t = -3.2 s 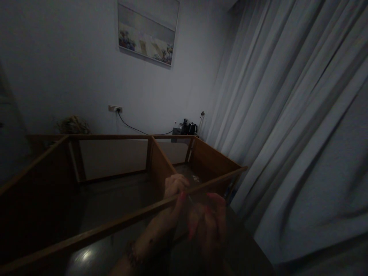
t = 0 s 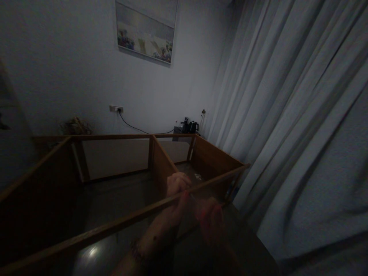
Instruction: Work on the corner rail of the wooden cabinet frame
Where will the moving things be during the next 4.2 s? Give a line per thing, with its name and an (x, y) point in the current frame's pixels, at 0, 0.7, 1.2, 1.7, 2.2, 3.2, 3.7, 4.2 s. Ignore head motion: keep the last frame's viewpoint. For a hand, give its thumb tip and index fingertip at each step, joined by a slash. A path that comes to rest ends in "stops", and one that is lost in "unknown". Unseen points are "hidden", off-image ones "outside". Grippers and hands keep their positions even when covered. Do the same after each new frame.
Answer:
right hand: (212, 208)/(197, 216) (210, 213)/(196, 215) (214, 214)/(193, 215) (210, 211)/(190, 220) (208, 216)/(189, 219) (204, 213)/(188, 208) (206, 209)/(199, 205) (203, 214)/(189, 214)

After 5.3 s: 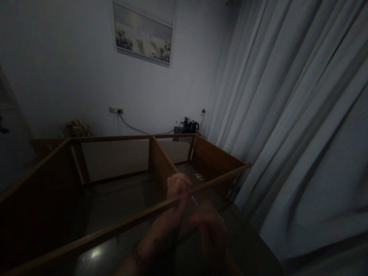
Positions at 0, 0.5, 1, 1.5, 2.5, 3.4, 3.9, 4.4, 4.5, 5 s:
right hand: (202, 219)/(188, 222) (204, 223)/(196, 228) (204, 219)/(194, 215) (210, 219)/(194, 216) (211, 216)/(191, 214) (208, 216)/(189, 215) (204, 222)/(192, 221) (202, 227)/(192, 221) (198, 229)/(192, 222) (195, 229)/(194, 220)

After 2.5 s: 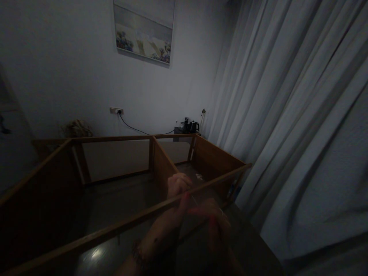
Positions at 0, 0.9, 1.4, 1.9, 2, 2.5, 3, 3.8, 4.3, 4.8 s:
right hand: (211, 216)/(191, 214) (208, 216)/(190, 215) (204, 222)/(192, 221) (203, 227)/(192, 221) (198, 229)/(192, 222) (195, 229)/(195, 220) (200, 226)/(196, 220) (207, 220)/(198, 217) (207, 217)/(199, 214) (205, 210)/(200, 217)

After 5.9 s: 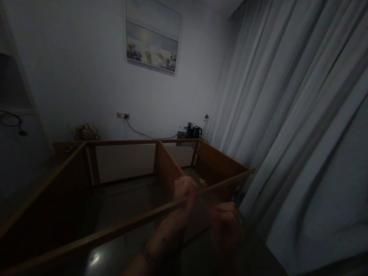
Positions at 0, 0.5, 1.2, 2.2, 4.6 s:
right hand: (213, 211)/(209, 218) (213, 214)/(208, 219) (214, 213)/(198, 216) (213, 219)/(200, 221) unknown

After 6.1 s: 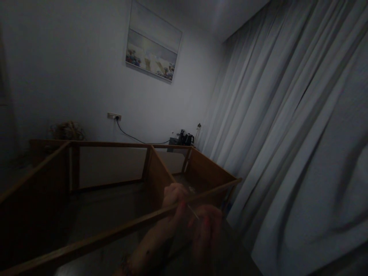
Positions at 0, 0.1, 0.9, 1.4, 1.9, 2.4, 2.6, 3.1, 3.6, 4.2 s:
right hand: (207, 216)/(199, 213) (209, 217)/(200, 215) (200, 216)/(187, 216) (202, 220)/(194, 233) (199, 221)/(190, 235) (202, 222)/(193, 224) (201, 228)/(191, 222) (199, 229)/(182, 221) (193, 236)/(182, 227) (195, 229)/(182, 222)

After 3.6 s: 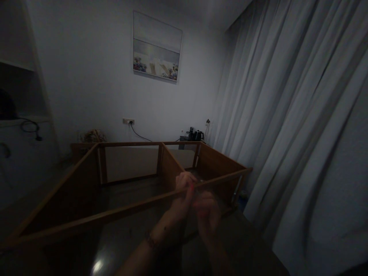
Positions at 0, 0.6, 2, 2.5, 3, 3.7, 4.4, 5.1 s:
right hand: (201, 212)/(192, 208) (203, 207)/(192, 203) (200, 206)/(195, 204) (206, 200)/(196, 204) (208, 201)/(207, 195) (213, 198)/(208, 193) (212, 199)/(211, 201) (213, 200)/(204, 214)

